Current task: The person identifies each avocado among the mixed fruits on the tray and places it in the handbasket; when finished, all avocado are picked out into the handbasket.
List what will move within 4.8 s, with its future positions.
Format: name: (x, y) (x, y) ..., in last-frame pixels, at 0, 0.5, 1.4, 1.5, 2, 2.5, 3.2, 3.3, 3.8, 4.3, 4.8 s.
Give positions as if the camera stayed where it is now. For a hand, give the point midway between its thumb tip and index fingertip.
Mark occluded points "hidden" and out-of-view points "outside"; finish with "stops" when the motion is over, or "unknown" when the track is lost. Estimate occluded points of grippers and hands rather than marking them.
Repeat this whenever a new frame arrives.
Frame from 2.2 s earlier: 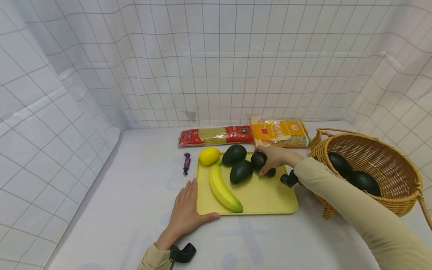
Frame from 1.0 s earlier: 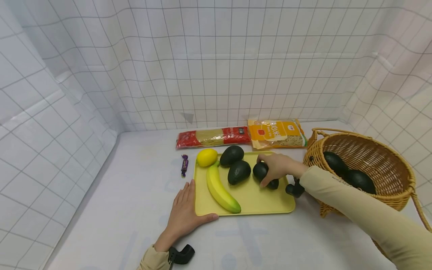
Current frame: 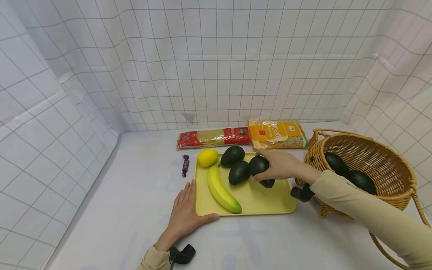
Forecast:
dark green avocado: (261, 170) (262, 157) (304, 133) (314, 130) (349, 132) (352, 146) (355, 171) stops
right hand: (246, 168) (248, 154) (292, 127) (301, 124) (338, 125) (342, 139) (340, 144) (338, 145) (310, 157) (272, 170) (242, 173)

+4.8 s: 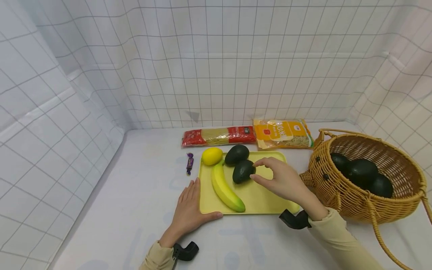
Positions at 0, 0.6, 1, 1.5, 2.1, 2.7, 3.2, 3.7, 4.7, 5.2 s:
dark green avocado: (244, 172) (243, 172) (243, 171) (243, 175) (248, 181) (257, 165) (279, 147) (314, 136) (363, 147) (364, 150)
right hand: (246, 172) (234, 170) (233, 170) (232, 175) (236, 181) (246, 163) (268, 145) (305, 133) (353, 142) (355, 146)

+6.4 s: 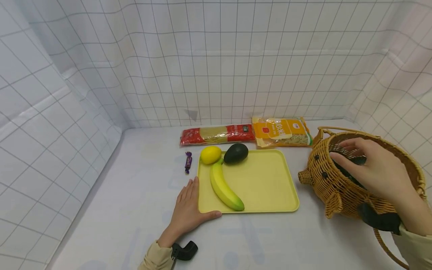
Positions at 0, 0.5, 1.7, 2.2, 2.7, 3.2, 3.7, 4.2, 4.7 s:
right hand: (328, 152) (282, 164) (231, 155) (227, 151) (227, 152) (228, 156) (229, 160) (229, 157) (233, 149)

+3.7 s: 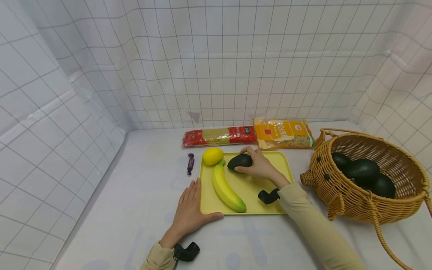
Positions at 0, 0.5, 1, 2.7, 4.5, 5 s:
dark green avocado: (240, 163) (240, 159) (244, 152) (337, 134) (363, 147) hidden
right hand: (231, 161) (230, 158) (235, 151) (328, 130) (355, 143) (348, 146)

